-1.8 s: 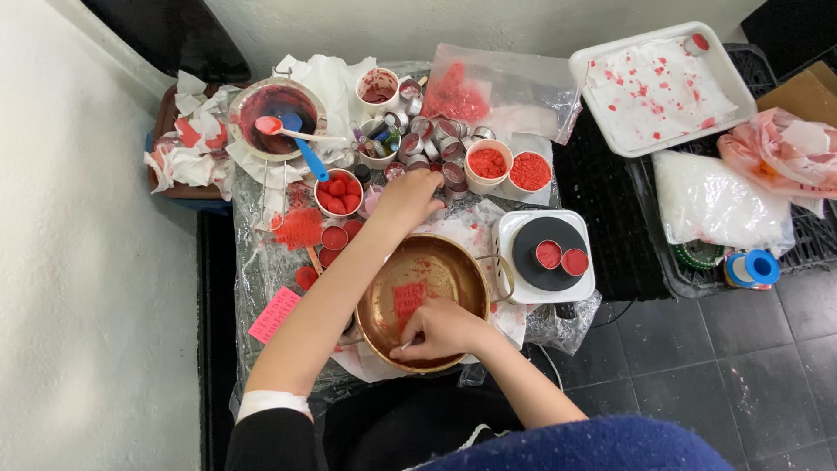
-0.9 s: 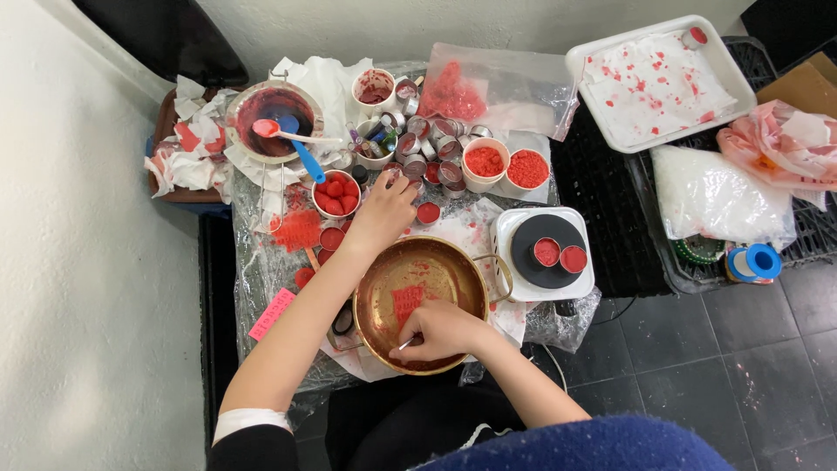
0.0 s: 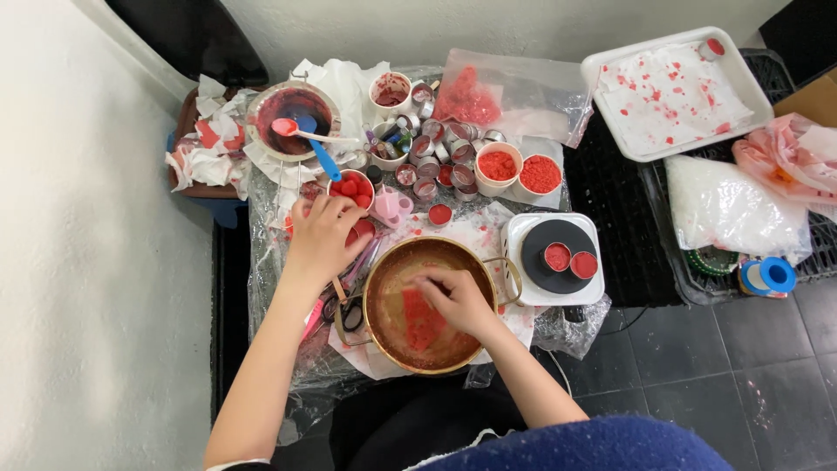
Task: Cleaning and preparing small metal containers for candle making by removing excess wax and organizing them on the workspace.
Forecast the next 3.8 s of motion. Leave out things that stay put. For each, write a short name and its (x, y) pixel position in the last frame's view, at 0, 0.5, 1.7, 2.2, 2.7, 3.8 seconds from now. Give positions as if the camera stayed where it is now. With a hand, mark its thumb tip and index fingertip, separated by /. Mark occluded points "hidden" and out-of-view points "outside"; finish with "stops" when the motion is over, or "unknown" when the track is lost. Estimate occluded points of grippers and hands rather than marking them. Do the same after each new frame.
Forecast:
small metal tealight tin with red wax: (362, 229) (362, 229) (367, 231) (378, 243) (404, 262) (407, 268)
thin metal scraping tool: (411, 287) (427, 276) (424, 270) (430, 261) stops
left hand: (368, 236)/(362, 214) (343, 257)/(333, 233) (370, 248)/(352, 229) (388, 263)/(374, 233) (411, 281)/(406, 248) (407, 285)/(414, 250)
right hand: (419, 283)/(409, 280) (420, 281)/(422, 298) (428, 268)/(411, 259) (432, 267)/(433, 256) (427, 268)/(422, 256) (435, 265)/(432, 257)

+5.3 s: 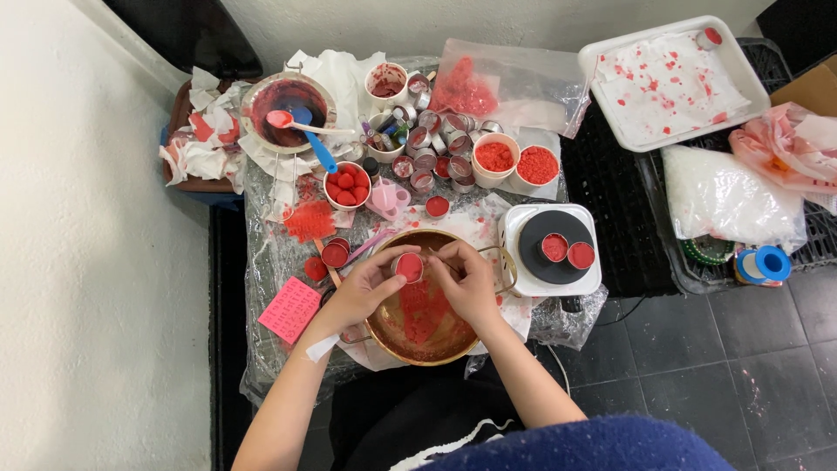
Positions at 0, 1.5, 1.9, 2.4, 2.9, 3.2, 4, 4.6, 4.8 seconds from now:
small metal tealight tin with red wax: (408, 267) (412, 272) (412, 277) (409, 272) (409, 278) (410, 279) (410, 286) stops
thin metal scraping tool: (430, 255) (429, 265) (429, 269) (430, 267) (427, 270) (426, 272) stops
left hand: (405, 280)/(418, 249) (415, 290)/(421, 254) (414, 296)/(422, 263) (408, 285)/(415, 255) (405, 288)/(416, 263) (404, 287)/(416, 264) (404, 294)/(421, 275) (405, 295)/(422, 283) (406, 296)/(421, 286)
right hand: (435, 261)/(440, 261) (434, 266)/(428, 257) (432, 271)/(431, 264) (430, 268)/(428, 259) (429, 272)/(427, 265) (429, 274)/(427, 267) (426, 278)/(422, 272) stops

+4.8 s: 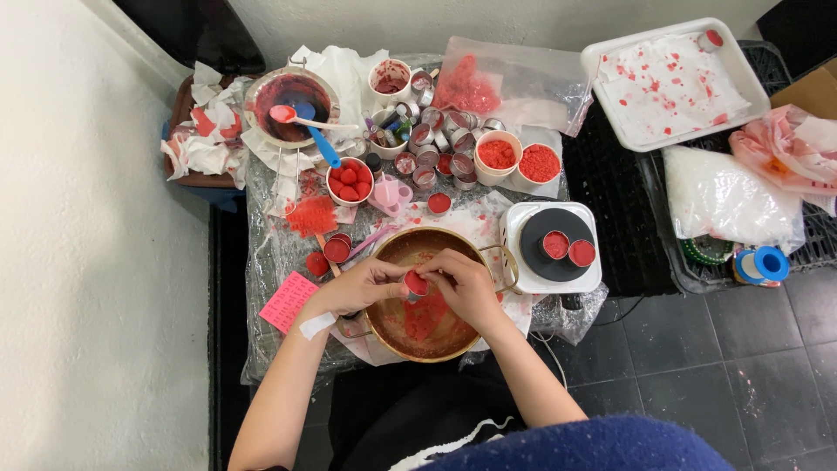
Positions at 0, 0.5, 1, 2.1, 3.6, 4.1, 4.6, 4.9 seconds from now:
small metal tealight tin with red wax: (413, 284) (414, 285) (412, 265) (404, 261) (410, 261) (411, 266) (402, 257) (399, 258)
thin metal scraping tool: (425, 273) (423, 274) (428, 253) hidden hidden hidden hidden hidden
left hand: (408, 292)/(423, 283) (408, 290)/(421, 286) (410, 282)/(418, 252) (414, 280)/(408, 230) (411, 280)/(409, 252) (415, 284)/(410, 259) (394, 262)/(406, 231) (397, 261)/(408, 239)
right hand: (427, 275)/(422, 268) (424, 276)/(420, 270) (440, 255)/(430, 246) (423, 276)/(407, 257) (422, 277)/(417, 273) (420, 270)/(418, 268) (439, 262)/(419, 246) (437, 259)/(424, 239)

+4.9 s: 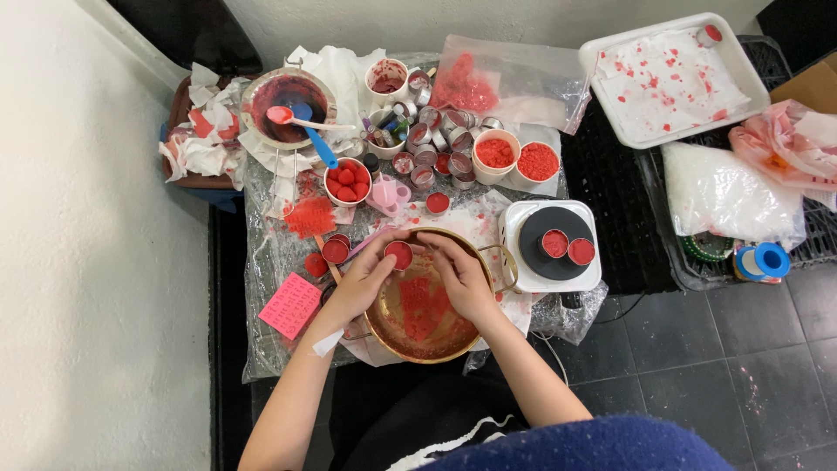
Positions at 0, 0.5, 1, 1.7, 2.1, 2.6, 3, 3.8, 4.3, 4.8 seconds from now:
left hand: (395, 258)/(406, 236) (407, 266)/(410, 230) (418, 286)/(421, 243) (413, 282)/(417, 248) (417, 276)/(416, 244) (418, 280)/(404, 253) (408, 271)/(411, 252) (410, 276)/(412, 256) (404, 270)/(404, 253) (407, 271)/(401, 252)
right hand: (435, 256)/(423, 236) (431, 259)/(427, 247) (427, 266)/(420, 249) (426, 263)/(424, 257) (431, 259)/(424, 251) (423, 269)/(416, 253) (427, 267)/(421, 254) (430, 265)/(424, 254) (430, 256)/(421, 252) (426, 260)/(421, 248)

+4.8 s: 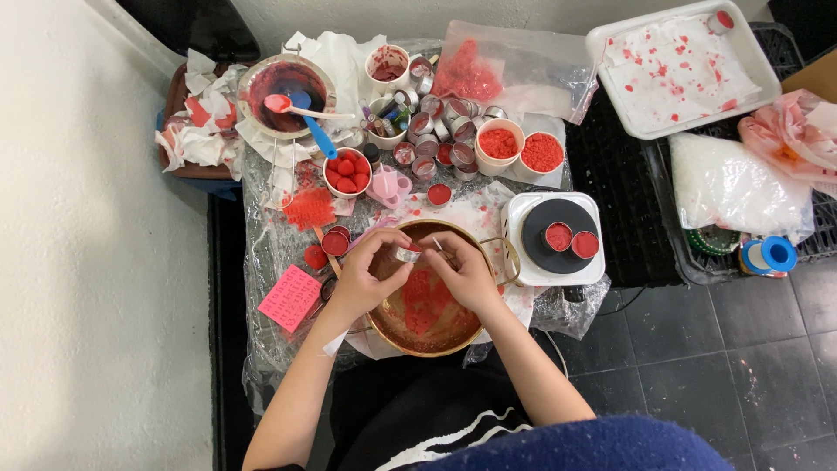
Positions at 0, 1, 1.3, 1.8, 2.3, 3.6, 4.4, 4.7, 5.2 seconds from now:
thin metal scraping tool: (435, 245) (427, 253) (427, 253) (428, 254) (430, 251) (427, 251) (422, 260) (424, 262) (428, 252)
right hand: (428, 255)/(423, 242) (430, 257)/(429, 249) (428, 258)/(427, 250) (432, 259)/(429, 251) (436, 257)/(435, 250) (436, 254)/(434, 249) (423, 263)/(422, 255) (426, 264)/(427, 259) (433, 253)/(436, 255)

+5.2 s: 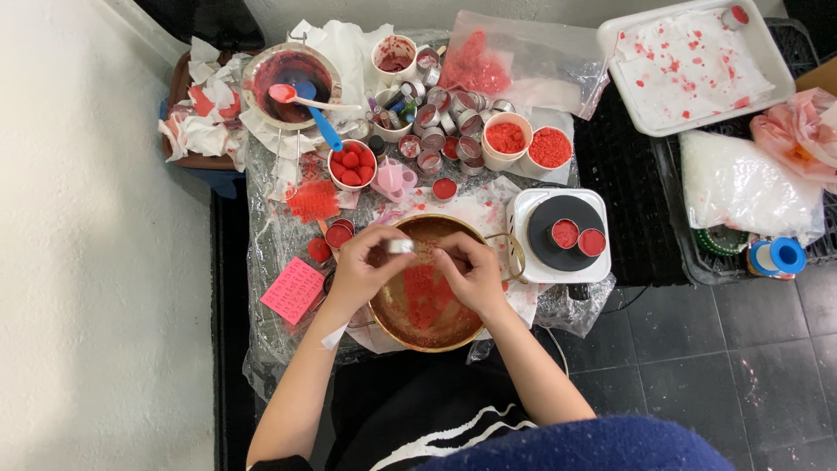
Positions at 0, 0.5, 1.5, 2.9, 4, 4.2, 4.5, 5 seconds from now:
small metal tealight tin with red wax: (399, 246) (336, 216) hidden hidden hidden hidden hidden hidden
small metal tealight tin: (445, 188) (445, 188) (449, 196) (418, 241) (412, 259) (412, 261) (421, 267) (420, 254)
thin metal scraping tool: (433, 251) (431, 253) (414, 274) (443, 250) (432, 254) (432, 254) (428, 251) (444, 246)
left hand: (412, 257)/(404, 241) (320, 218)/(328, 211) (444, 215)/(446, 183) (408, 250)/(416, 219) (399, 245)/(421, 249) (400, 245)/(421, 253) (410, 252)/(426, 266) (423, 262)/(427, 244)
right hand: (437, 252)/(441, 254) (430, 256)/(433, 258) (411, 299)/(421, 287) (444, 255)/(445, 246) (437, 257)/(433, 248) (437, 257)/(433, 248) (434, 255)/(428, 246) (442, 245)/(431, 228)

